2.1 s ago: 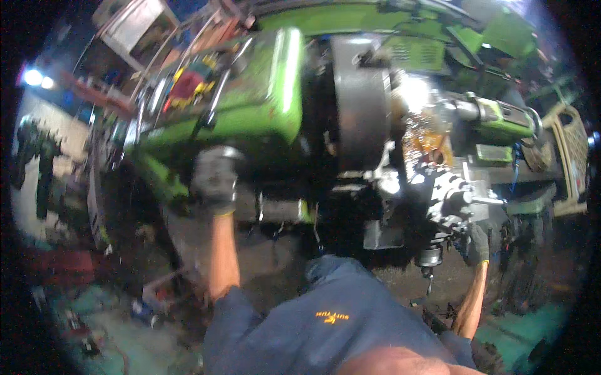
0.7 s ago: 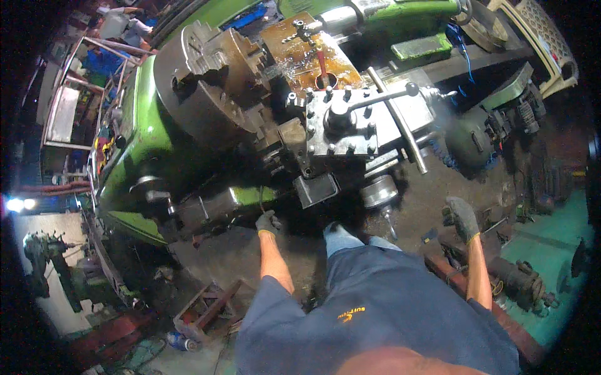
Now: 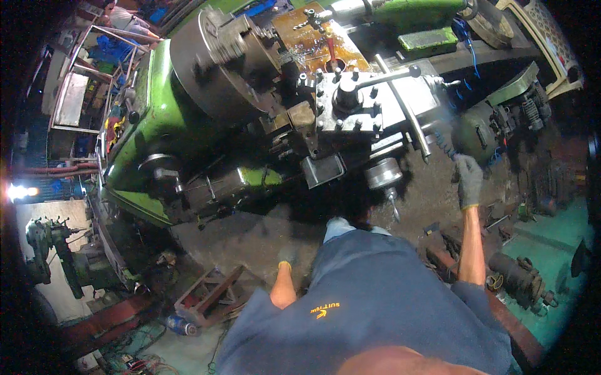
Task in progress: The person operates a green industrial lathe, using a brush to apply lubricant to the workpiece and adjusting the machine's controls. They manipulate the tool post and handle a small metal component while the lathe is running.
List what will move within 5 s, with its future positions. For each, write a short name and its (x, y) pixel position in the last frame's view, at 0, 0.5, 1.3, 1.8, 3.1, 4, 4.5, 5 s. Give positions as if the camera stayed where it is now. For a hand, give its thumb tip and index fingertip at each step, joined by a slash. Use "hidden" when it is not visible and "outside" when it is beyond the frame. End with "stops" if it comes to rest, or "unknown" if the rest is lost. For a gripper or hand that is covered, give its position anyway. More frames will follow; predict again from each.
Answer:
small oil brush: (332, 51) (332, 51) (334, 54) (334, 54) (306, 19) (293, 25) (288, 30) (287, 28)
left hand: (297, 249)/(295, 248) (289, 252)/(287, 250) (345, 282)/(343, 282) (327, 258)/(325, 256) (336, 275)/(333, 275) (325, 273)/(319, 272) (350, 276)/(351, 277) (338, 269)/(336, 271)
right hand: (459, 156)/(456, 156) (389, 57)/(388, 54) (329, 48)/(331, 45) (335, 50)/(336, 45) (323, 3)/(324, 6) (304, 19)/(303, 17) (299, 22)/(296, 22) (297, 20)/(295, 20)

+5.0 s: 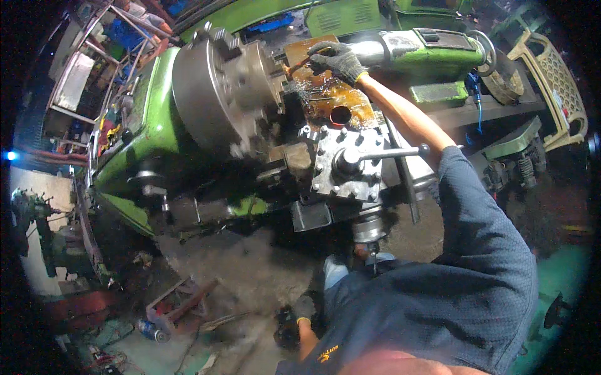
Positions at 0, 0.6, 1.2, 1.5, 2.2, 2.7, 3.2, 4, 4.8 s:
small oil brush: (300, 65) (352, 107) (356, 102) stops
left hand: (312, 304)/(310, 305) (280, 252)/(282, 253) (254, 229)/(252, 223) (294, 201)/(279, 191) (356, 168)/(344, 169) (372, 185)/(364, 167) (373, 184)/(366, 165) (361, 196)/(349, 180) (361, 164)/(358, 141)
right hand: (312, 58)/(310, 56) (366, 95)/(369, 97) (464, 94)/(464, 97) (467, 83)/(466, 87) (465, 91)/(465, 93) (466, 99)/(466, 100) (471, 102)/(471, 104) (468, 97)/(467, 99) (482, 167)/(485, 164)

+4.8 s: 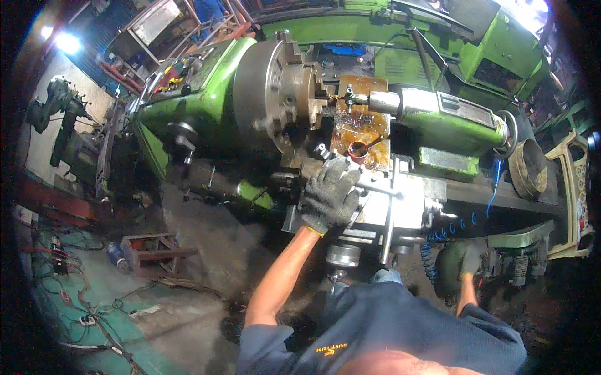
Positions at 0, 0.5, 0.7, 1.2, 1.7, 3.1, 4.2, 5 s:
left hand: (353, 192)/(357, 172) (354, 190)/(359, 171) (350, 189)/(357, 172) (353, 190)/(358, 170) (270, 205)/(269, 199) (259, 198)/(258, 202) stops
right hand: (478, 251)/(482, 248) (423, 313)/(425, 314) (451, 274)/(454, 273) (398, 172)/(396, 166) (423, 191)/(426, 186) (414, 193)/(417, 194) stops

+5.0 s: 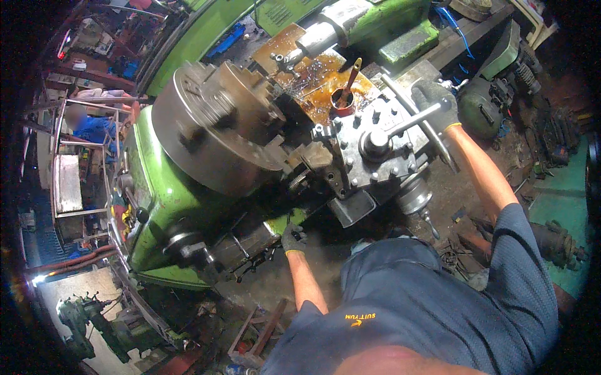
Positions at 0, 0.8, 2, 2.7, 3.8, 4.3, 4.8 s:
thin bent control lever: (288, 219) (288, 220) (289, 219) (289, 220) (290, 221) (306, 223) (307, 224)
left hand: (290, 223)/(293, 227) (290, 222)/(293, 227) (291, 224)/(296, 228) (292, 224)/(296, 229) (295, 227)/(298, 230) (314, 232)/(313, 234) (324, 239)/(317, 238)

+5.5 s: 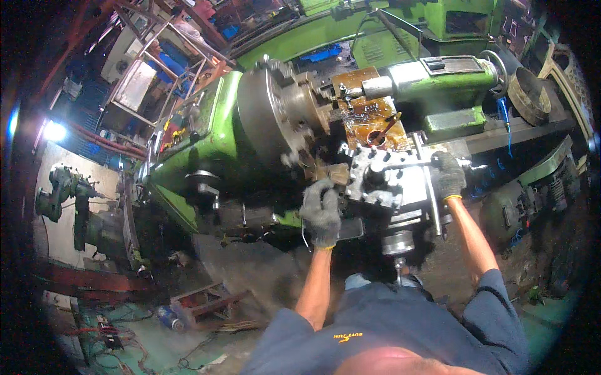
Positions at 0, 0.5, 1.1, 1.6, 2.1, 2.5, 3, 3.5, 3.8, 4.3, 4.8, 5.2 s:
left hand: (331, 191)/(328, 184) (391, 156)/(386, 158) (385, 157)/(382, 157) stops

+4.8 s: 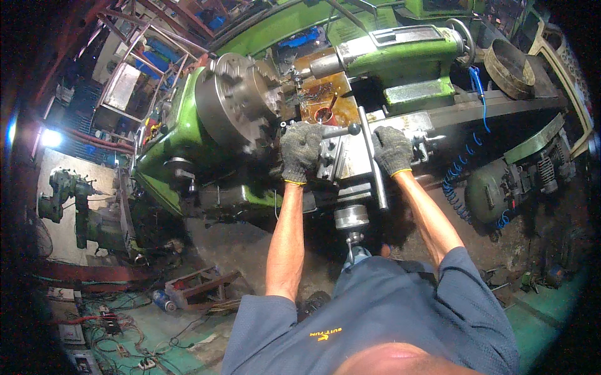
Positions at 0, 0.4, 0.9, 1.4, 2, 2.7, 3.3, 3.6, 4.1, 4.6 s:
left hand: (319, 130)/(315, 133) (318, 129)/(317, 131) (319, 130)/(317, 132) (318, 131)/(317, 131) (320, 123)/(315, 134) (310, 135)/(312, 136) (308, 135)/(309, 140) (347, 134)/(343, 132) (375, 141)/(368, 141) (373, 132)/(365, 135)
right hand: (375, 136)/(379, 136) (375, 135)/(379, 136) (375, 135)/(379, 136) (373, 136)/(378, 136) (430, 99)/(431, 93) (462, 36)/(471, 38) (463, 41)/(468, 40) (477, 39)/(481, 38) (475, 37)/(480, 35) (472, 37)/(479, 36)

